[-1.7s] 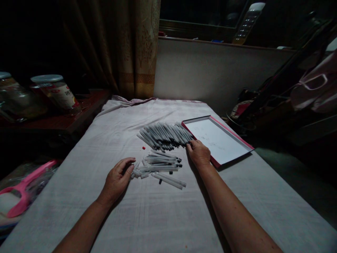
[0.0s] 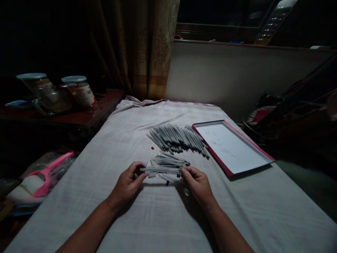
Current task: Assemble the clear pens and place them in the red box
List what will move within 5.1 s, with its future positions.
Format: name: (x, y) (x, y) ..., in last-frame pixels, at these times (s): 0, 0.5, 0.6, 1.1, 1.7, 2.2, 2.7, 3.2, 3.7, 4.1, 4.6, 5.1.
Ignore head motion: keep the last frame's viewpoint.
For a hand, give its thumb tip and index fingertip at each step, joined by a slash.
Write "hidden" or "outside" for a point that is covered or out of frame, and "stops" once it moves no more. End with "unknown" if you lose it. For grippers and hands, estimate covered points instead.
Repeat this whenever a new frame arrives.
clear pen: (161, 169) (160, 169) (161, 169) (162, 170) (165, 173) (165, 173) (167, 171) (165, 172) (166, 173) (161, 170) (155, 170) (162, 177)
left hand: (145, 173)/(145, 168) (145, 171)/(145, 167) (145, 172)/(146, 164) (145, 174)/(147, 170) (150, 175)/(144, 191) (151, 173)/(141, 193) (151, 173)/(148, 182) (150, 173)/(147, 182) (151, 174)/(148, 181) (145, 171)/(143, 177) (140, 168)/(137, 171) (148, 177)/(148, 177)
right hand: (181, 170)/(179, 175) (179, 171)/(177, 174) (180, 170)/(178, 174) (180, 171)/(178, 175) (185, 170)/(180, 168) (185, 170)/(181, 168) (190, 166)/(187, 165) (194, 170)/(188, 166) (188, 171)/(183, 170) (195, 165)/(193, 170) (188, 168)/(186, 166) (179, 173)/(182, 188)

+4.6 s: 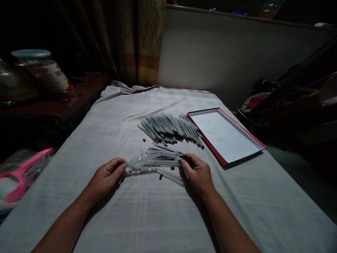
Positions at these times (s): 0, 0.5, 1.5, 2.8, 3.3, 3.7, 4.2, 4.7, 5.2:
clear pen: (146, 164) (154, 172) (158, 163) hidden hidden hidden hidden hidden hidden
clear pen: hidden hidden hidden hidden (147, 134) (147, 148) (153, 165) stops
left hand: (129, 164)/(126, 167) (139, 173)/(139, 172) (129, 160)/(129, 157) (130, 160)/(130, 149) (128, 160)/(128, 149) (127, 162)/(123, 147) (133, 170)/(135, 166) (130, 168)/(132, 160) (129, 166)/(130, 161)
right hand: (182, 160)/(180, 158) (173, 167)/(176, 182) (175, 159)/(173, 158) (158, 160)/(161, 163) (155, 140)/(158, 140) (162, 157)/(161, 160) (173, 165)/(172, 168) (172, 164)/(172, 165) (170, 166)/(170, 167)

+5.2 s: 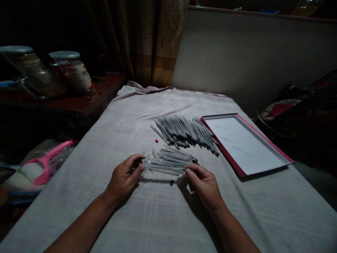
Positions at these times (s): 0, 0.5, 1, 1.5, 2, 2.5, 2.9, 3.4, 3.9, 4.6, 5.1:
clear pen: (164, 167) (163, 166) (163, 167) (165, 168) (163, 169) (161, 165) (163, 170) (163, 170) (163, 170) (139, 153) (144, 152)
left hand: (143, 166)/(144, 160) (143, 166)/(144, 160) (143, 168)/(145, 162) (144, 168)/(145, 165) (145, 169)/(147, 170) (141, 165)/(142, 165) (147, 170)/(149, 169) (145, 171)/(148, 169) (145, 170)/(146, 168) (126, 155)/(126, 156) (132, 157)/(132, 154)
right hand: (184, 170)/(183, 171) (183, 170)/(181, 172) (183, 170)/(184, 177) (182, 170)/(183, 176) (184, 170)/(183, 175) (188, 173)/(183, 169) (182, 174)/(177, 172) (183, 171)/(179, 169) (183, 173)/(181, 174) (192, 164)/(189, 162) (190, 166)/(186, 163)

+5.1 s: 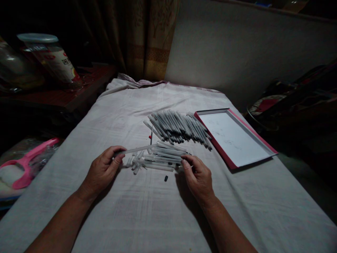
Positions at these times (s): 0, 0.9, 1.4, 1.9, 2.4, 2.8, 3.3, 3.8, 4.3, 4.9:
clear pen: (137, 150) (167, 164) (161, 163) hidden hidden hidden hidden hidden hidden hidden
clear pen: hidden hidden hidden hidden hidden (166, 128) (161, 162) (160, 164) stops
left hand: (123, 155)/(124, 151) (131, 163)/(131, 171) (133, 156)/(134, 151) (133, 157)/(135, 151) (132, 156)/(135, 150) (131, 156)/(133, 150) (141, 169)/(142, 164) (139, 169)/(140, 170) stops
right hand: (184, 161)/(180, 158) (192, 155)/(188, 168) (179, 161)/(175, 158) (150, 146)/(151, 141) (164, 132)/(165, 131) (172, 130)/(173, 131) (181, 164)/(178, 166) (183, 167)/(178, 164) stops

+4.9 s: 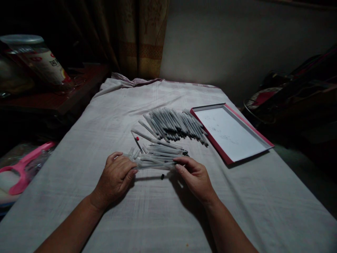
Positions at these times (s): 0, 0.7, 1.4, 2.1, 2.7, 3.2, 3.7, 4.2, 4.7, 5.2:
clear pen: (155, 164) (157, 166) (157, 169) (159, 167) (156, 167) (157, 168) (157, 170) (131, 151) (155, 171) (178, 156)
left hand: (135, 169)/(136, 170) (137, 170)/(138, 172) (136, 170)/(129, 186) (141, 169)/(130, 185) (140, 169)/(130, 184) (139, 171)/(129, 184) (141, 172)/(127, 184) (115, 157)/(112, 167) (140, 174)/(140, 174) (113, 151)/(107, 173)
right hand: (176, 165)/(173, 161) (176, 165)/(175, 162) (181, 167)/(178, 166) (179, 165)/(177, 164) (181, 167)/(177, 168) (177, 168)/(173, 171) (177, 166)/(176, 173) (189, 156)/(187, 160) (171, 168)/(174, 183) (190, 159)/(188, 168)

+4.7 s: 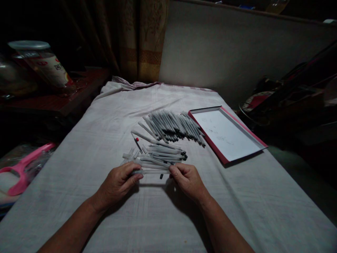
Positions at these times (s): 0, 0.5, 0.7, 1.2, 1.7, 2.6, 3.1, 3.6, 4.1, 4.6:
clear pen: (154, 171) (176, 156) (159, 158) hidden hidden hidden hidden hidden hidden hidden
clear pen: (144, 137) (144, 137) (144, 137) (144, 137) (140, 137) (157, 166) (157, 168) stops
left hand: (140, 174)/(140, 174) (114, 151)/(108, 172) (129, 155)/(126, 158) (128, 157)/(129, 151) (123, 155)/(129, 150) (139, 171)/(141, 166) (140, 173)/(141, 169) stops
right hand: (169, 168)/(172, 182) (187, 159)/(186, 167) (177, 158)/(175, 162) (170, 150)/(168, 151) (148, 136)/(149, 136) (173, 161)/(173, 173) (173, 164)/(173, 172) (173, 163)/(171, 166) (172, 161)/(171, 164) (171, 166)/(171, 165)

